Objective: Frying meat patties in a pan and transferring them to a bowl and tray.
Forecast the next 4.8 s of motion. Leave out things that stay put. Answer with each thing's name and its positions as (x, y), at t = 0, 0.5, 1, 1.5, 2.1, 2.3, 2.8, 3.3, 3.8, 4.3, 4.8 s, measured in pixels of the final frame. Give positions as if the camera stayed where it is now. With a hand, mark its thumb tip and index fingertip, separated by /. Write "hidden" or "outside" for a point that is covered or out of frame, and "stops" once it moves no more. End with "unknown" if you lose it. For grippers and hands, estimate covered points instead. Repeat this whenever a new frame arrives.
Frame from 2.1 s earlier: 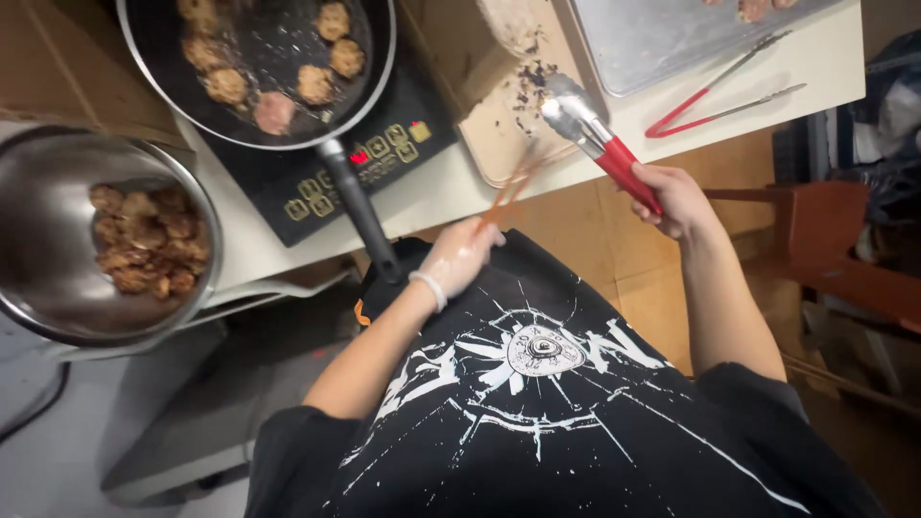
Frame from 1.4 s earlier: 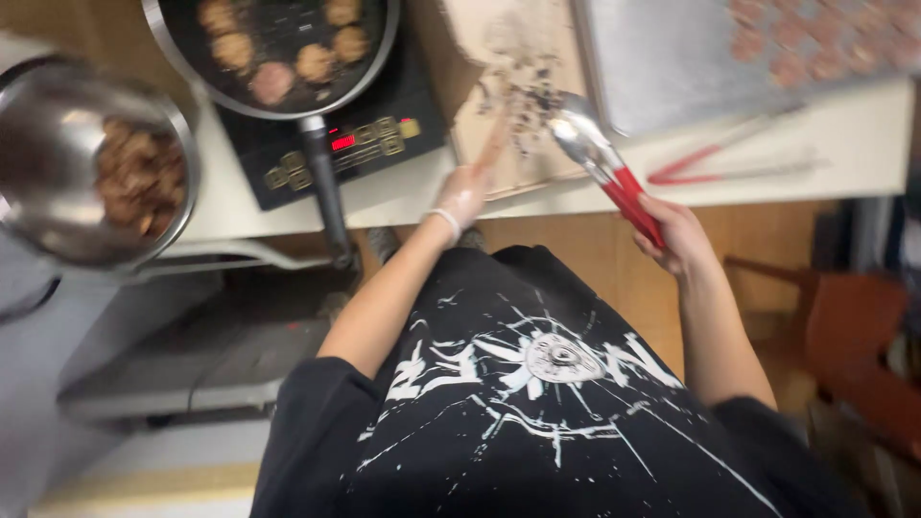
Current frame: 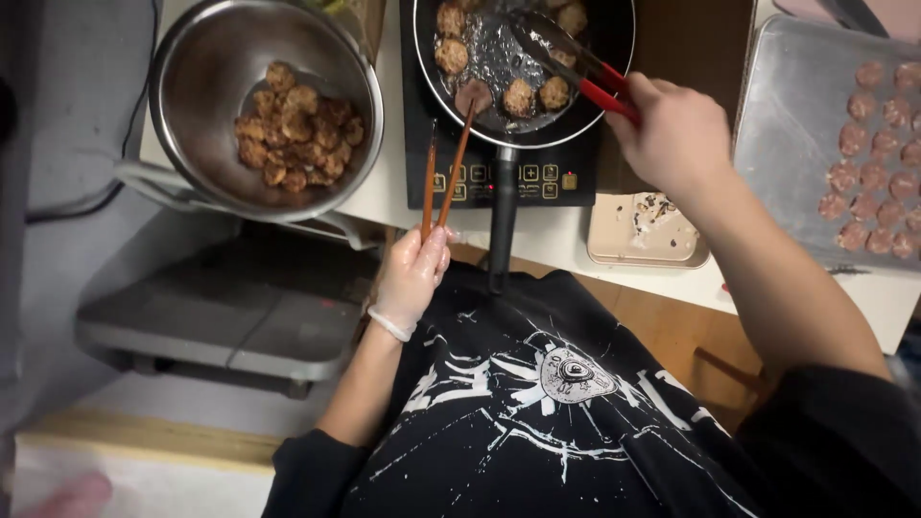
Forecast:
pair of wooden chopsticks: (443, 173) (437, 165) (438, 164) (454, 160) (455, 163) (455, 162) (462, 141) (440, 159) (441, 157) (434, 157) (430, 152)
large red-handled tongs with wide scalloped tips: (578, 69) (577, 52) (585, 52) (571, 61) (567, 53) (564, 72) (570, 76) (557, 59) (549, 68) (550, 63) (544, 78)
left hand: (440, 231)/(453, 242) (427, 218)/(442, 230) (428, 216)/(442, 229) (443, 212)/(458, 224) (440, 216)/(454, 230) (441, 213)/(455, 227) (449, 196)/(465, 210) (429, 212)/(445, 225) (431, 210)/(446, 225) (424, 211)/(438, 225) (419, 209)/(434, 222)
right hand: (612, 114)/(633, 95) (593, 93)/(622, 85) (601, 89)/(619, 85) (583, 101)/(606, 93) (579, 91)/(598, 83) (576, 108)/(595, 102) (584, 121)/(603, 108) (575, 98)/(599, 80) (566, 108)/(590, 91) (567, 106)/(590, 93) (561, 118)/(585, 99)

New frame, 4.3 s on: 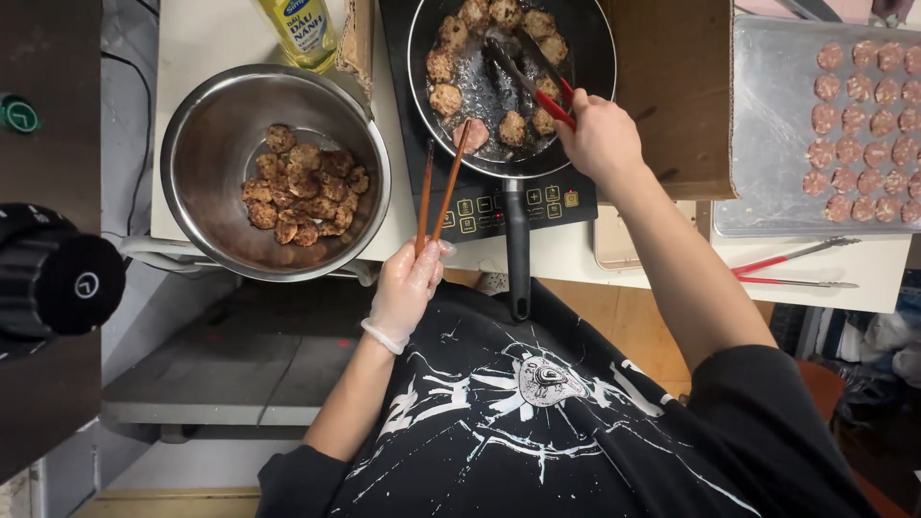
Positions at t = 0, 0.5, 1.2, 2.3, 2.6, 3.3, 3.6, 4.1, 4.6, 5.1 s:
pair of wooden chopsticks: (437, 191) (434, 187) (422, 189) (415, 188) (417, 188) (419, 188) (406, 184) (403, 186) (448, 180) (679, 230)
large red-handled tongs with wide scalloped tips: (538, 83) (534, 99) (526, 82) (542, 99) (550, 86) (524, 80) (512, 98) (554, 107) (607, 156) (814, 238)
left hand: (434, 245)/(448, 256) (429, 243)/(444, 253) (420, 242)/(437, 252) (413, 238)/(430, 249) (414, 240)/(431, 250) (415, 240)/(431, 250) (405, 241)/(423, 249) (403, 243)/(418, 252) (438, 234)/(453, 246) (645, 277)/(642, 286)
right hand: (559, 123)/(579, 108) (555, 137)/(576, 116) (544, 122)/(566, 102) (562, 138)/(574, 112) (567, 125)/(591, 111) (544, 119)/(563, 93) (537, 136)/(550, 113) (577, 148)/(586, 118) (650, 206)/(616, 221) (854, 300)/(798, 276)

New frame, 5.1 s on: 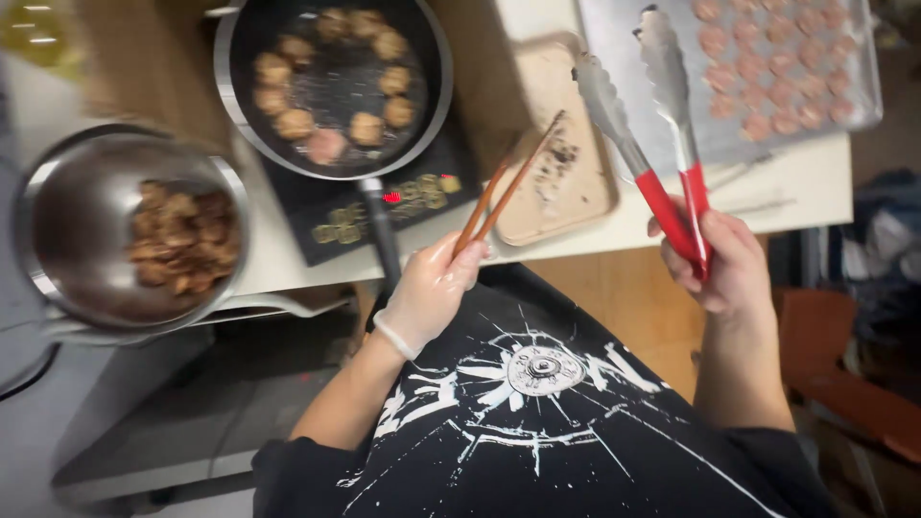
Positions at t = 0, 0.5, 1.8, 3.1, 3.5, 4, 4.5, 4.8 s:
pair of wooden chopsticks: (501, 190) (555, 182) (548, 171) (541, 161) (558, 168) (539, 172) stops
large red-handled tongs with wide scalloped tips: (665, 155) (641, 184) (628, 182) (637, 192) (632, 197) (630, 195) (617, 187) (608, 185)
left hand: (476, 248)/(487, 256) (549, 208)/(544, 219) (544, 206)/(532, 218) (537, 198)/(528, 208) (549, 202)/(539, 204) (535, 206)/(525, 216) (538, 212)/(541, 225) (536, 211)/(533, 220)
right hand: (715, 211)/(667, 200) (680, 206)/(655, 222) (661, 205)/(646, 218) (670, 209)/(640, 225) (663, 215)/(637, 228) (664, 214)/(635, 229) (653, 210)/(628, 221) (640, 220)/(624, 217)

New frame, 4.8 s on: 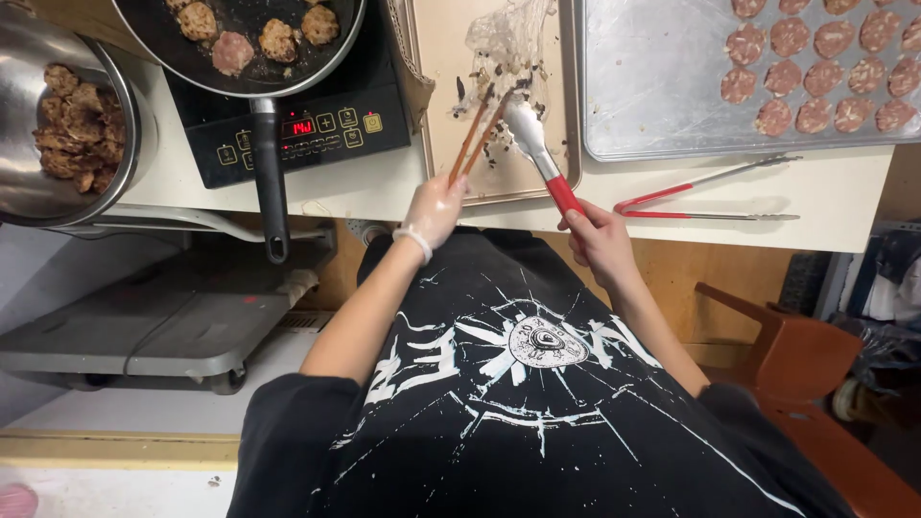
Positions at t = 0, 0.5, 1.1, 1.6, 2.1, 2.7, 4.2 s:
pair of wooden chopsticks: (476, 135) (476, 141) (485, 144) (480, 141) (475, 124) (460, 171) outside
large red-handled tongs with wide scalloped tips: (547, 167) (541, 184) (548, 183) (572, 165) (578, 167) (550, 159) (359, 137)
left hand: (463, 178)/(465, 189) (463, 173)/(456, 184) (470, 169)/(465, 178) (463, 177)/(460, 189) (465, 170)/(467, 182) (468, 189)/(478, 197) (130, 203)/(159, 198)
right hand: (571, 212)/(560, 206) (566, 222)/(558, 211) (571, 225)/(567, 210) (597, 217)/(606, 175) (596, 219)/(618, 176) (558, 209)/(588, 179) outside

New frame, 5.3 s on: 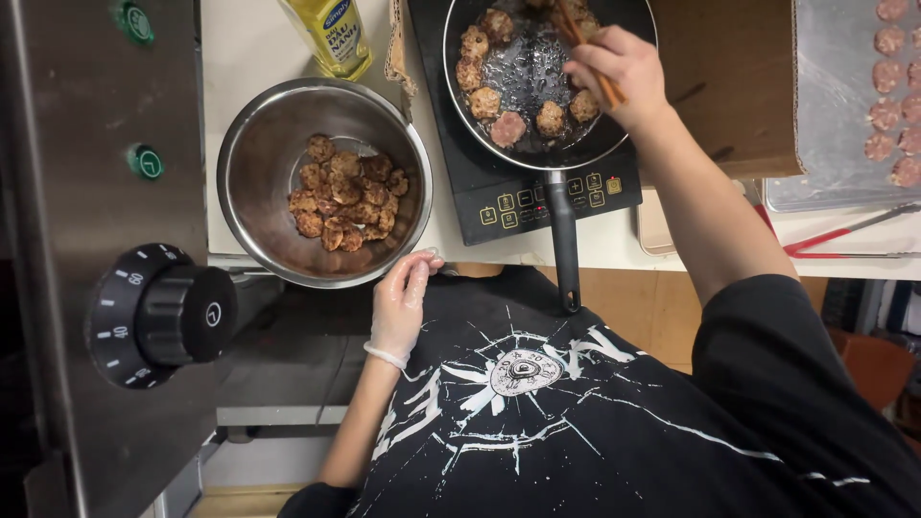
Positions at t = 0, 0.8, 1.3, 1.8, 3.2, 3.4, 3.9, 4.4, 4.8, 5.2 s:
pair of wooden chopsticks: (587, 58) (589, 60) (617, 41) (607, 40) (583, 16) (596, 28) (619, 50) (687, 105) (646, 102) (618, 126)
browned meat patty: hidden (532, 10) (534, 10) (535, 10) (518, 1) (512, 13) (520, 16) stops
left hand: (423, 263)/(432, 255) (419, 265)/(428, 257) (419, 265)/(427, 258) (421, 262)/(427, 255) (419, 262)/(425, 254) (418, 261)/(426, 254) (419, 262)/(427, 255) (429, 263)/(436, 257) (440, 262)/(445, 255) (447, 261)/(451, 255)
right hand: (567, 69)/(577, 56) (570, 64)/(580, 50) (587, 41)/(597, 30) (599, 33)/(602, 35) outside/(597, 7) (584, 20)/(586, 25) (609, 42)/(610, 47) (697, 82)/(692, 98) (661, 92)/(653, 99) (610, 124)/(615, 118)

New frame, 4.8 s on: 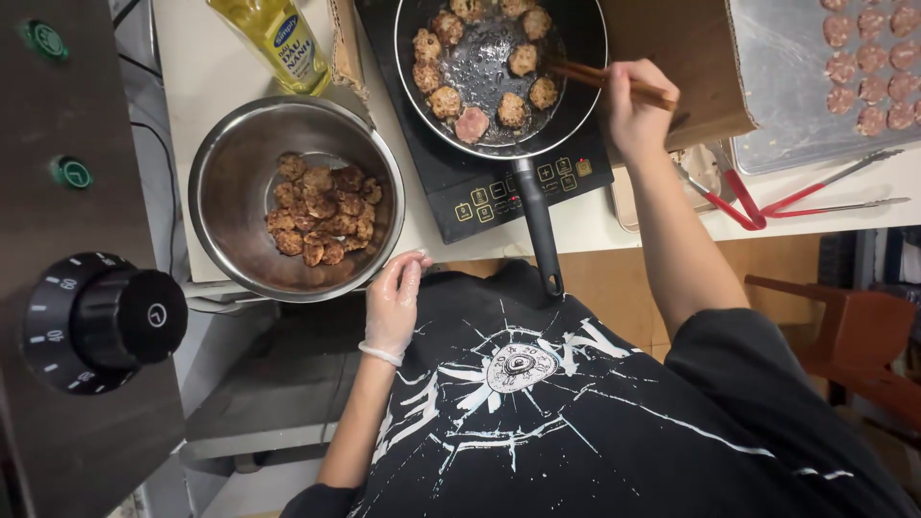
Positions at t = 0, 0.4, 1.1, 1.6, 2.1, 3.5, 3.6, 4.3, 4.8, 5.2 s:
pair of wooden chopsticks: (607, 81) (579, 109) (632, 82) (620, 73) (578, 88) (563, 141) (585, 137) (585, 134) (563, 137) (740, 182)
browned meat patty: (512, 109) (512, 109) (512, 109) (512, 109) (512, 109) (509, 114) (524, 105) (550, 100) stops
browned meat patty: (524, 59) (533, 63) (563, 45) (548, 34) (535, 46) (548, 36) stops
left hand: (416, 264)/(422, 256) (423, 262)/(429, 256) (422, 260)/(428, 253) (421, 261)/(427, 253) (422, 262)/(428, 256) (416, 266)/(422, 258) (412, 263)/(419, 255) (423, 257)/(429, 251) (437, 259)/(444, 255) (546, 294)/(558, 281)
right hand: (620, 68)/(614, 76) (570, 108)/(575, 101) (655, 61)/(638, 73) (645, 61)/(626, 70) (588, 75)/(580, 84) (563, 134)/(561, 138) (587, 126)/(584, 133) (592, 122)/(581, 131) (576, 123)/(565, 134) (846, 208)/(786, 194)

